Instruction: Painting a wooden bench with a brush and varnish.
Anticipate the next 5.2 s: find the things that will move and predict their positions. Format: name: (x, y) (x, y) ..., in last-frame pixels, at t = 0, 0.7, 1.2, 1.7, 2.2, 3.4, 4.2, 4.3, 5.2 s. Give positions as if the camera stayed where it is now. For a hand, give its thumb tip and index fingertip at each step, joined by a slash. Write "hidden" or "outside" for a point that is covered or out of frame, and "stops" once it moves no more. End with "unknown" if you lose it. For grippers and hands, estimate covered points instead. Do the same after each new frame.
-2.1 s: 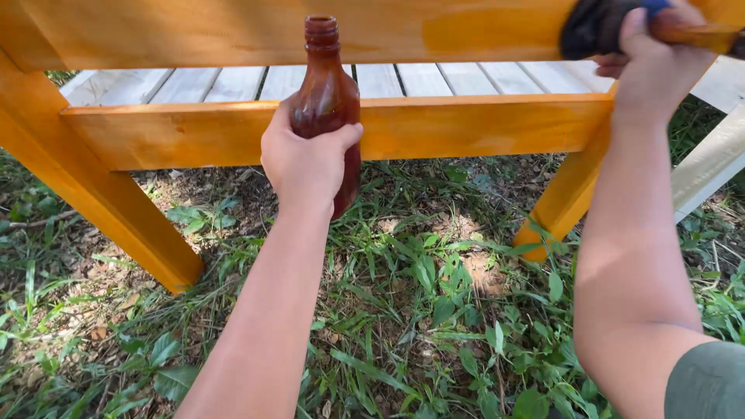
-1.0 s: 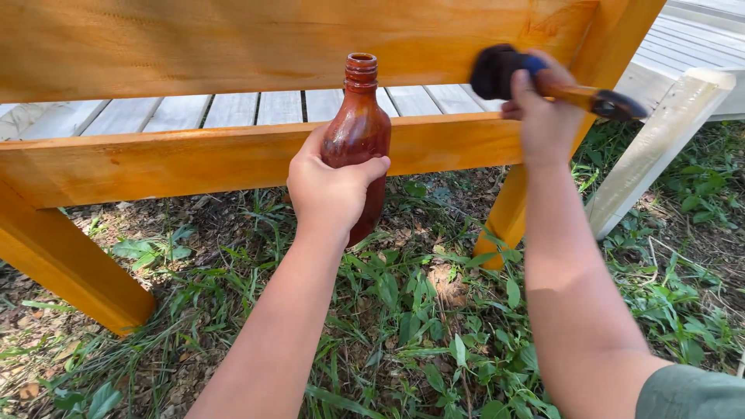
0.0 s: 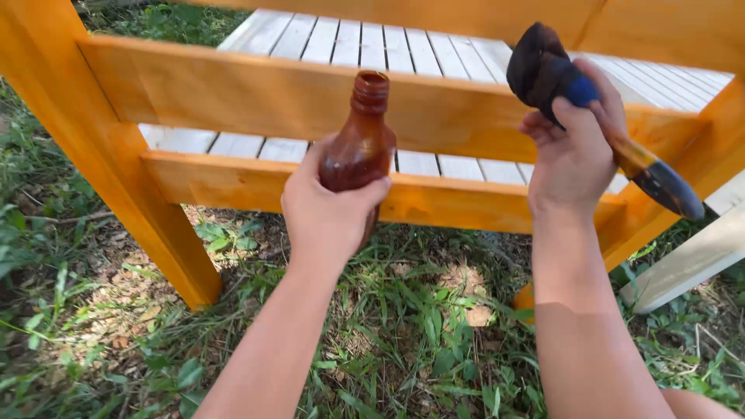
brown glass varnish bottle: (357, 157) outside outside hidden outside outside outside outside outside
cloth-wrapped brush with orange and black handle: (600, 120) outside hidden hidden hidden hidden outside outside outside
left hand: (385, 181)/(350, 140) outside outside unknown
right hand: (568, 104)/(585, 64) outside unknown

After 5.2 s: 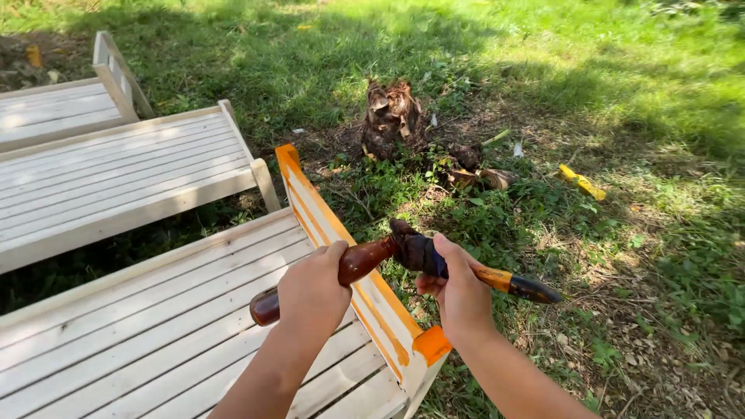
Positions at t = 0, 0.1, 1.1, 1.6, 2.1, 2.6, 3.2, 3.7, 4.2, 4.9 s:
brown glass varnish bottle: (326, 279) (323, 276) (343, 302) (360, 318) (326, 293) (325, 300) (326, 298) (325, 301) (324, 299) (302, 279)
cloth-wrapped brush with orange and black handle: (468, 268) (466, 277) (419, 337) (414, 360) (364, 319) (382, 344) (375, 350) (378, 352) (379, 350) (345, 264)
left hand: (340, 282)/(346, 252) (338, 276)/(346, 245) (339, 327)/(343, 288) (359, 339)/(360, 304) (326, 308)/(327, 285) (321, 310)/(327, 290) (321, 310)/(327, 290) (320, 314)/(325, 293) (318, 312)/(324, 290) (299, 289)/(302, 269)
right hand: (443, 241)/(432, 249) (445, 246)/(433, 252) (420, 301)/(405, 310) (425, 337)/(409, 334) (372, 306)/(363, 305) (381, 320)/(392, 318) (374, 340)/(376, 329) (378, 344)/(374, 335) (379, 342)/(373, 333) (343, 266)/(337, 256)

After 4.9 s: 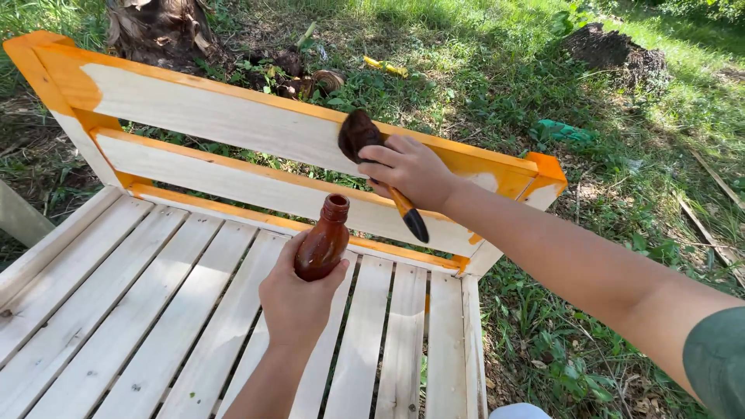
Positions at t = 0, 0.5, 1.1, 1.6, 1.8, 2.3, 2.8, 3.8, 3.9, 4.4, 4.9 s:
brown glass varnish bottle: (320, 249) (280, 252) (250, 265) (251, 272) (250, 275) (240, 294) stops
cloth-wrapped brush with orange and black handle: (384, 177) (509, 238) (493, 235) (480, 240) (457, 233) (380, 221) (344, 200) (268, 176) (295, 190) (240, 159) (130, 120)
left hand: (346, 261)/(313, 232) (304, 263)/(275, 238) (269, 274)/(243, 253) (268, 286)/(242, 259) (265, 295)/(240, 258) (210, 327)/(209, 261) (149, 364)/(139, 327) (145, 368)/(139, 330) (148, 367)/(142, 330) (154, 357)/(142, 329) (151, 358)/(144, 322)
right hand: (375, 185)/(363, 172) (490, 237)/(485, 223) (475, 235)/(472, 219) (462, 239)/(458, 224) (438, 230)/(434, 215) (361, 218)/(356, 205) (327, 204)/(316, 190) (256, 183)/(239, 168) (285, 194)/(268, 178) (230, 168)/(212, 154) (129, 138)/(105, 119)

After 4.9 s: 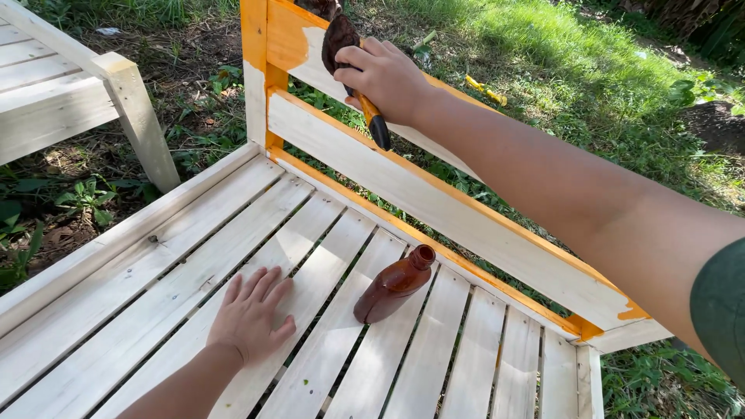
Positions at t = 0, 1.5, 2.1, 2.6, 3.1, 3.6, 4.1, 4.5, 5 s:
cloth-wrapped brush with orange and black handle: (359, 86) (386, 130) (312, 110) (370, 145) (291, 90) (480, 182) (472, 194) (378, 147) (527, 229)
right hand: (348, 103)/(340, 79) (383, 141)/(370, 120) (313, 124)/(304, 106) (367, 152)/(358, 135) (296, 106)/(285, 88) (468, 187)/(458, 167) (458, 199)/(449, 181) (376, 153)/(366, 137) (518, 232)/(509, 212)

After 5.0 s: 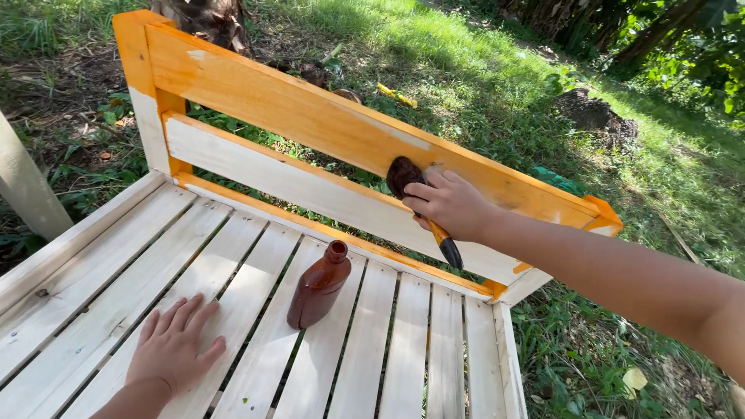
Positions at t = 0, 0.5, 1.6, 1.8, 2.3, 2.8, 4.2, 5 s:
brown glass varnish bottle: (318, 289) (318, 289) (329, 285) (343, 281) (375, 255) (340, 208) (352, 200) (342, 205)
cloth-wrapped brush with orange and black handle: (426, 214) (439, 213) (479, 225) (511, 228) (495, 228) (500, 234) (446, 197) (475, 188)
left hand: (221, 340)/(213, 304) (299, 278)/(289, 231) (343, 303)/(323, 275) (365, 296)/(340, 265) (387, 282)/(369, 234) (349, 231)/(360, 187) (374, 226)/(341, 189) (365, 227)/(333, 195)
right hand: (419, 219)/(408, 202) (419, 222)/(414, 200) (458, 211)/(445, 204) (502, 201)/(470, 192) (470, 211)/(452, 201) (485, 204)/(458, 214) (426, 190)/(431, 166) (457, 195)/(448, 171)

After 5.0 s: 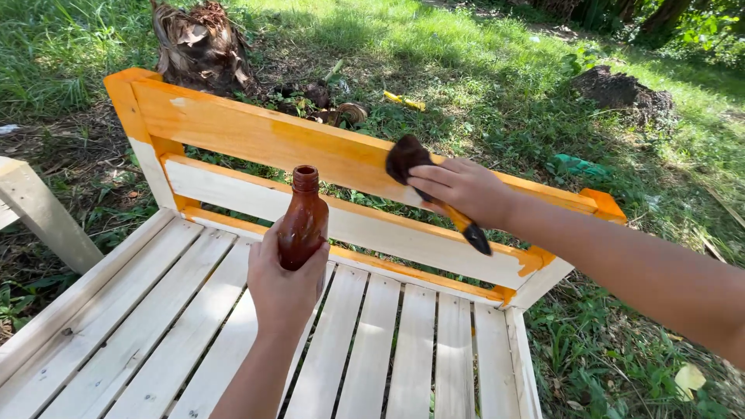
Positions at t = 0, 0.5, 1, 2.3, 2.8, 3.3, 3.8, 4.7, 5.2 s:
brown glass varnish bottle: (302, 228) (301, 234) (172, 260) (374, 222) (420, 234) (410, 235) (366, 245) (337, 250) (335, 243)
cloth-wrapped brush with orange and black handle: (439, 197) (419, 194) (209, 133) (535, 245) (531, 258) (522, 255) (419, 213) (409, 210) (453, 228)
left hand: (324, 248)/(293, 219) (325, 254)/(291, 224) (204, 279)/(151, 252) (395, 246)/(365, 210) (440, 256)/(406, 220) (433, 260)/(401, 224) (391, 270)/(354, 232) (365, 276)/(327, 238) (362, 264)/(324, 228)
right hand: (423, 205)/(409, 182) (405, 200)/(391, 180) (219, 147)/(198, 130) (527, 247)/(511, 223) (529, 266)/(511, 245) (522, 262)/(501, 239) (419, 221)/(398, 201) (407, 215)/(388, 197) (444, 233)/(429, 213)

